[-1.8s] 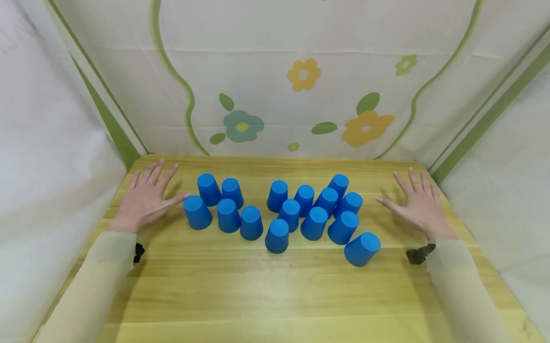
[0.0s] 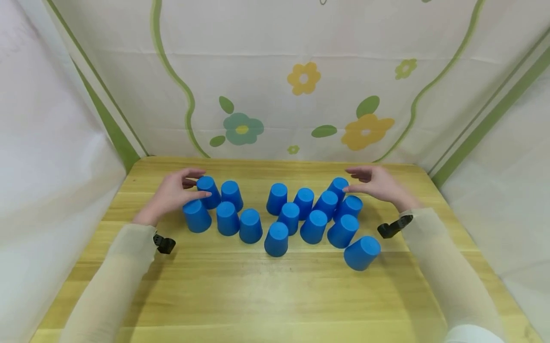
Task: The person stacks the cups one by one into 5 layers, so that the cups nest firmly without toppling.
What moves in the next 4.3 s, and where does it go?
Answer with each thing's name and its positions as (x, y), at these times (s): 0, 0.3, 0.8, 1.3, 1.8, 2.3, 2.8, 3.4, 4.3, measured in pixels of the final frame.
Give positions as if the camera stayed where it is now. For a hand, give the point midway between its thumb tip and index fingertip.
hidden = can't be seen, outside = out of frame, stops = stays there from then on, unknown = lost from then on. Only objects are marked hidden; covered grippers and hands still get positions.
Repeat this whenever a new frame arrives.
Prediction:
blue plastic cup: (209, 191) (209, 191) (209, 188) (218, 168) (227, 168) (235, 154) (245, 167) (248, 172) (248, 172)
blue plastic cup: (338, 189) (338, 189) (338, 189) (338, 188) (338, 188) (338, 189) (337, 189) (336, 187) (307, 167)
left hand: (205, 183) (205, 184) (205, 180) (213, 161) (223, 158) (231, 144) (244, 158) (248, 164) (247, 164)
right hand: (348, 179) (344, 184) (342, 185) (342, 185) (342, 184) (342, 184) (342, 185) (340, 185) (312, 158)

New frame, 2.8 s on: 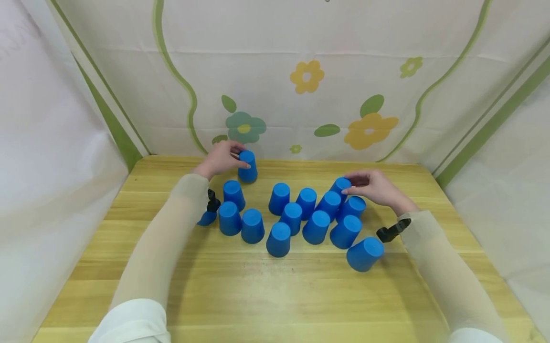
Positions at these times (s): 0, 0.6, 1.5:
blue plastic cup: (340, 189) (339, 187) (310, 167)
right hand: (345, 185) (343, 185) (315, 158)

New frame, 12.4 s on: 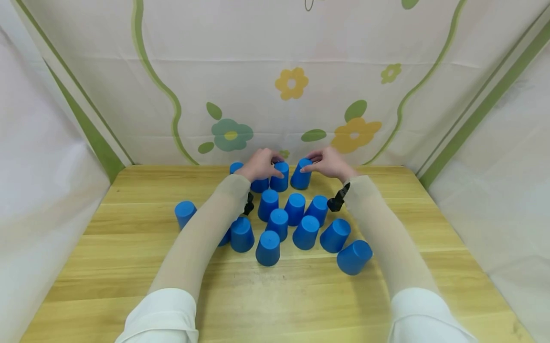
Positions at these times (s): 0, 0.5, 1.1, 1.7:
left hand: (284, 169) (284, 169) (284, 149) (252, 153)

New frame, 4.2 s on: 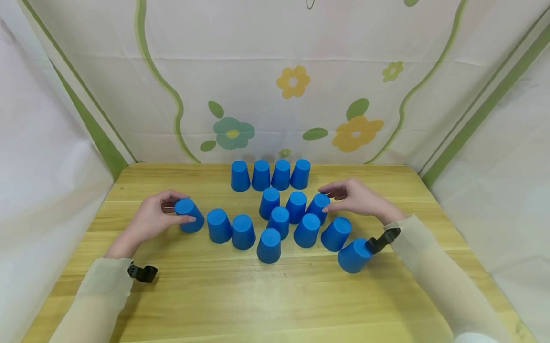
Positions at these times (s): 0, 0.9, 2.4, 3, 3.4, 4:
blue plastic cup: (318, 207) (320, 199) (320, 177) stops
blue plastic cup: (189, 215) (189, 215) (185, 215) (196, 194) (211, 176) (237, 153)
left hand: (188, 209) (188, 209) (183, 209) (191, 187) (208, 168) (237, 145)
right hand: (322, 201) (326, 190) (326, 167) stops

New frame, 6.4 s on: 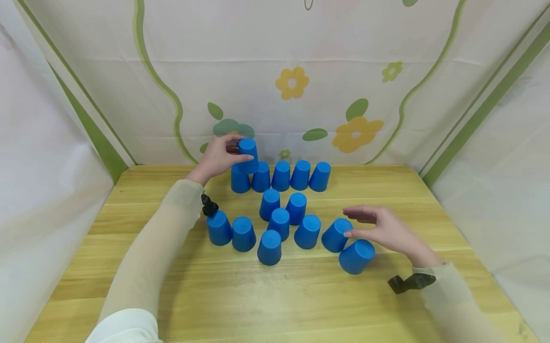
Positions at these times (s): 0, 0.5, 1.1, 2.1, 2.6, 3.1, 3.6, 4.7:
blue plastic cup: (337, 234) (336, 235) (344, 212) (341, 179) (334, 161) (323, 155) (319, 155) (318, 156)
blue plastic cup: (219, 228) (219, 228) (219, 228) (219, 228) (220, 228) (220, 228) (220, 228) (240, 181)
left hand: (247, 147) (247, 146) (229, 153) (214, 214) (214, 227) (217, 227) (218, 227) (237, 177)
right hand: (348, 222) (343, 229) (352, 206) (351, 170) (343, 152) (330, 146) (324, 145) (352, 185)

